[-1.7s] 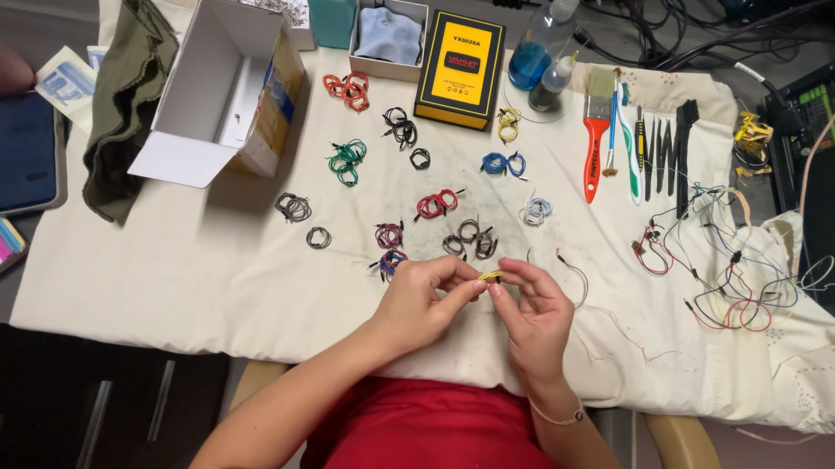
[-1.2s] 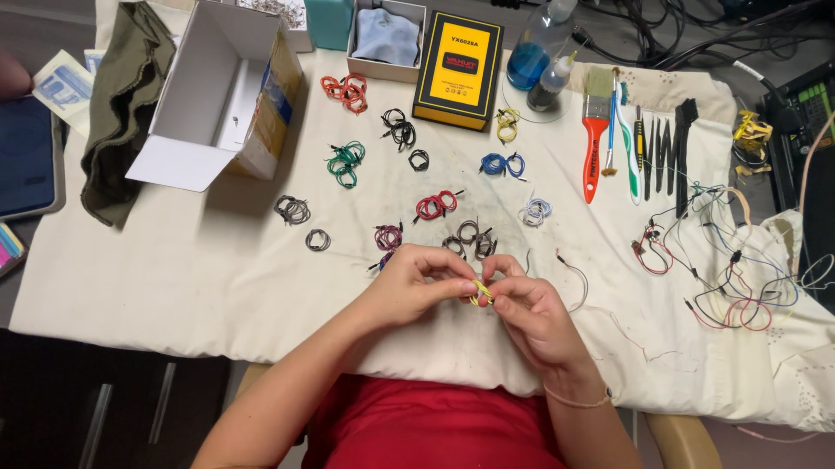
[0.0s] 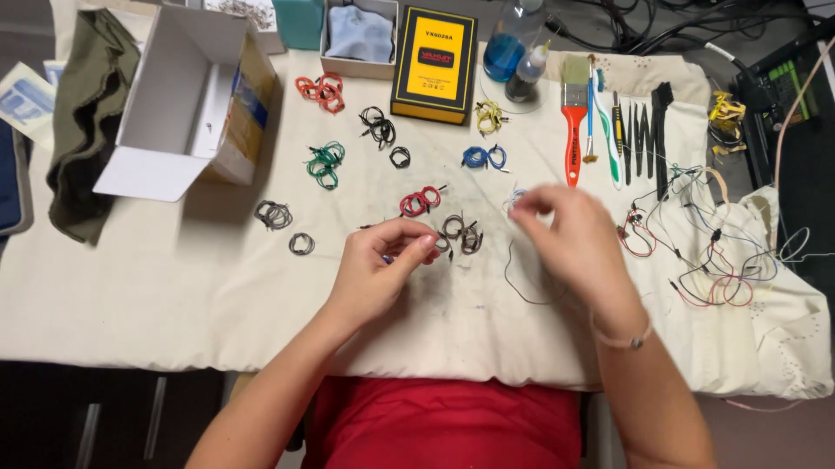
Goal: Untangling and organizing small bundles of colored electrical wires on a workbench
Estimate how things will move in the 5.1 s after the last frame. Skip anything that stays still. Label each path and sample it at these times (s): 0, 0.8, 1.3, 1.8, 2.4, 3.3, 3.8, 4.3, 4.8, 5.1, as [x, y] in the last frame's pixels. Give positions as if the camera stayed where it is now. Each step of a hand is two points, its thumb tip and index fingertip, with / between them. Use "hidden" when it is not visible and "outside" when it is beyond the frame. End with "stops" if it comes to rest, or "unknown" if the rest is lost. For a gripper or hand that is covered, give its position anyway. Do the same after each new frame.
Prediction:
gray wire: [511, 285] [480, 282] [467, 281] [469, 304] [483, 322] [466, 306] [470, 308] [471, 302] [473, 290] [468, 284]
left hand: [431, 238]/[439, 238] [473, 304]/[481, 325] [461, 281]/[478, 267] [473, 322]/[496, 318] [479, 335]/[486, 346] [467, 297]/[467, 310] [464, 295]/[474, 297] [465, 302]/[471, 294] [467, 286]/[474, 282] [459, 275]/[465, 275]
right hand: [516, 215]/[515, 205] [507, 274]/[490, 270] [510, 318]/[489, 305] [481, 313]/[470, 311] [493, 310]/[481, 303] [482, 301]/[478, 292] [481, 298]/[473, 293] [486, 284]/[483, 280] [480, 280]/[479, 269] [479, 285]/[474, 272]

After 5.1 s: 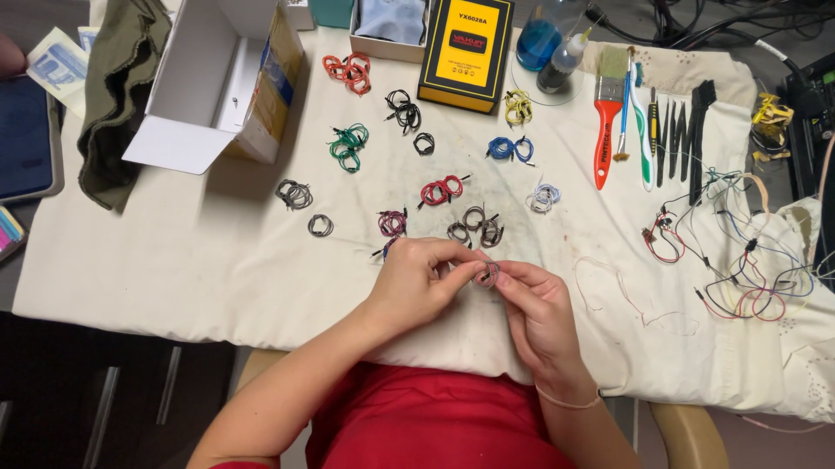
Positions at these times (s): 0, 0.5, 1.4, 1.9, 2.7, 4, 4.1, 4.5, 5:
gray wire: [487, 274] [482, 266] [493, 259] [503, 271] [486, 268] [300, 198] stops
thin pink-white wire: [633, 305] [633, 305] [633, 305] [633, 305] [633, 305] [633, 305] [633, 305] [604, 267] [505, 292]
left hand: [479, 264]/[485, 264] [473, 259]/[478, 261] [484, 261]/[490, 257] [483, 266]/[487, 263] [471, 263]/[477, 262] [326, 244]/[259, 184] [331, 240]/[277, 180] [515, 292]/[508, 221] [493, 275]/[498, 288]
right hand: [496, 275]/[492, 262] [487, 269]/[492, 262] [492, 269]/[494, 250] [489, 284]/[519, 250] [499, 286]/[485, 258] [512, 292]/[511, 276] [565, 281]/[570, 269] [609, 269]/[611, 277] [525, 257]/[521, 254]

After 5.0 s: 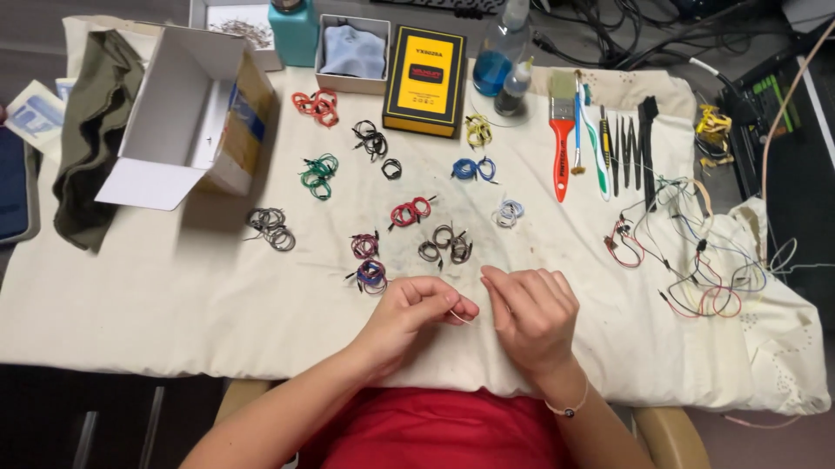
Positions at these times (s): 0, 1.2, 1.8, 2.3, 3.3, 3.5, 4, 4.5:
thin pink-white wire: [470, 310] [435, 280] [481, 343] [446, 293] [440, 283] [433, 282] [464, 342] [444, 283]
left hand: [458, 294]/[464, 307] [386, 241]/[390, 259] [453, 331]/[461, 330] [429, 310]/[443, 306] [435, 280]/[448, 274] [431, 273]/[445, 273] [460, 349]/[469, 357] [442, 282]/[452, 278]
right hand: [486, 276]/[482, 272] [487, 321]/[481, 316] [520, 346]/[519, 339] [455, 275]/[448, 273] [454, 295]/[441, 291] [444, 318]/[430, 301] [487, 315]/[478, 321] [458, 307]/[449, 291]

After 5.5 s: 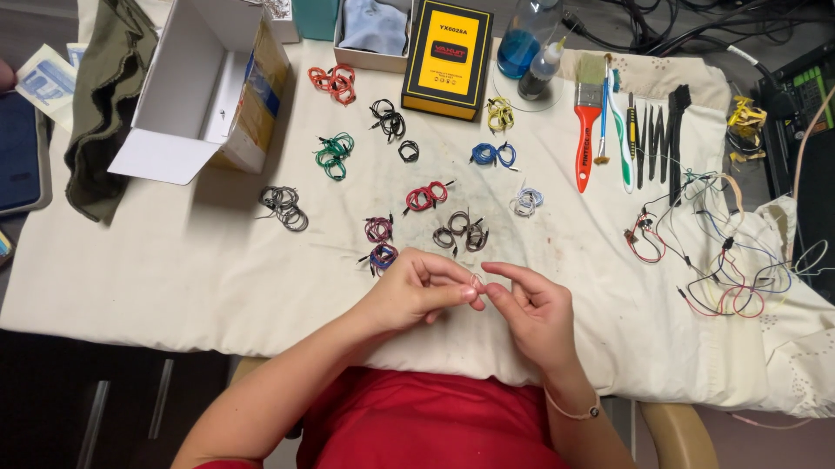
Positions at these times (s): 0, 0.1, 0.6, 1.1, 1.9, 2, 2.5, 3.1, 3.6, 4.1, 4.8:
thin pink-white wire: [475, 287] [478, 300] [483, 342] [480, 279] [516, 349] [531, 386] [496, 279] [512, 272] [480, 307] [500, 297] [485, 273]
left hand: [477, 297]/[484, 287] [479, 312]/[486, 299] [477, 348]/[480, 357] [429, 235]/[436, 244] [511, 385]/[514, 383] [502, 366]/[500, 363] [490, 289]/[494, 294] [493, 286]/[509, 258] [480, 313]/[488, 307] [474, 313]/[484, 320] [466, 269]/[487, 259]
right hand: [490, 287]/[485, 271] [482, 291]/[478, 291] [518, 289]/[513, 293] [519, 347]/[519, 354] [589, 294]/[542, 280] [605, 281]/[588, 309] [531, 337]/[519, 275] [559, 266]/[536, 277] [508, 303]/[511, 290] [546, 267]/[539, 271] [497, 297]/[494, 293]

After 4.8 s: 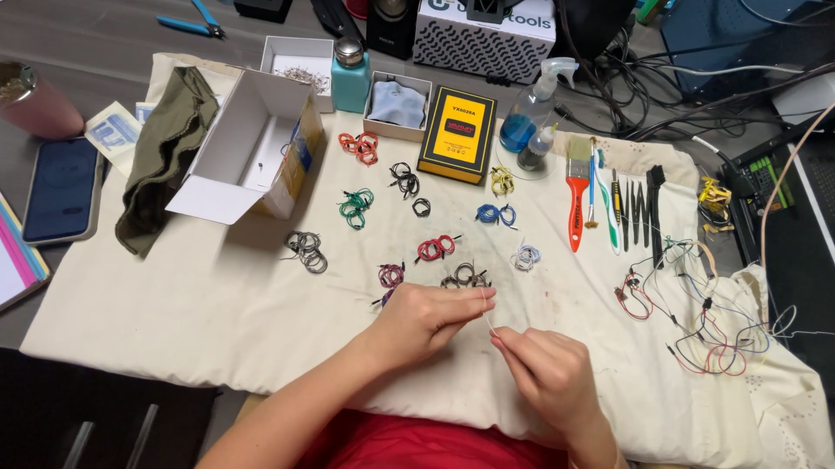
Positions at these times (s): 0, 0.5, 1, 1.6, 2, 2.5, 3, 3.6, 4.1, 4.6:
thin pink-white wire: [489, 319] [497, 335] [491, 332] [474, 314] [488, 325] [489, 345] [487, 358] [480, 337] [486, 323] [456, 285]
left hand: [472, 314]/[491, 306] [491, 345]/[505, 357] [475, 330]/[490, 325] [474, 315]/[492, 310] [471, 328]/[484, 327] [490, 352]/[491, 369] [486, 366]/[491, 376] [492, 338]/[483, 340] [485, 326]/[489, 322] [449, 284]/[460, 279]
right hand: [499, 342]/[497, 338] [518, 318]/[507, 318] [494, 350]/[490, 348] [480, 332]/[470, 327] [506, 335]/[504, 337] [501, 333]/[490, 331] [491, 357]/[487, 356] [493, 340]/[482, 333] [496, 323]/[492, 322] [473, 283]/[461, 277]

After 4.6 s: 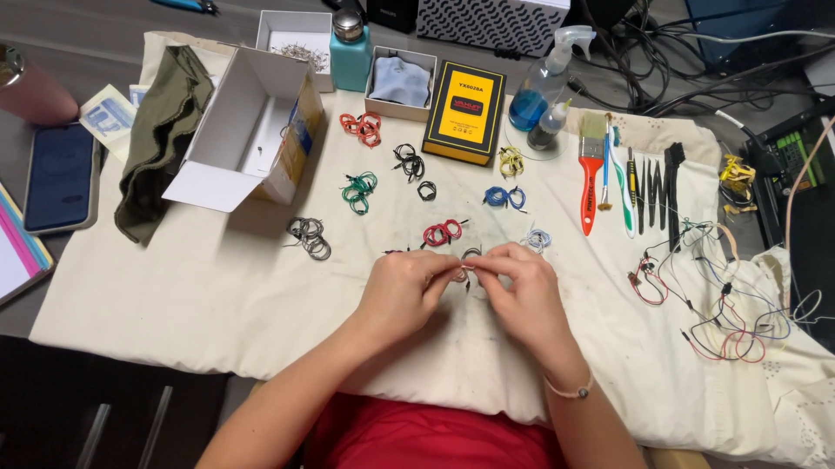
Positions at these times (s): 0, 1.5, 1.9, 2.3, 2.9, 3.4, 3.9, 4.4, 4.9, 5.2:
thin pink-white wire: [462, 270] [448, 253] [453, 257] [457, 252] [452, 249] [468, 260] [453, 248] [463, 252] [456, 256] [459, 258]
left hand: [455, 268]/[466, 263] [440, 250]/[442, 250] [449, 251]/[452, 249] [452, 247]/[460, 240] [446, 246]/[448, 243] [453, 258]/[454, 258] [445, 251]/[449, 257] [453, 254]/[457, 255] [446, 255]/[443, 254] [451, 254]/[448, 258]
right hand: [479, 268]/[466, 262] [445, 268]/[455, 239] [456, 264]/[462, 258] [461, 257]/[462, 249] [455, 253]/[457, 250] [481, 244]/[479, 249] [453, 254]/[454, 246] [468, 249]/[459, 248] [463, 261]/[457, 269] [457, 265]/[460, 257]

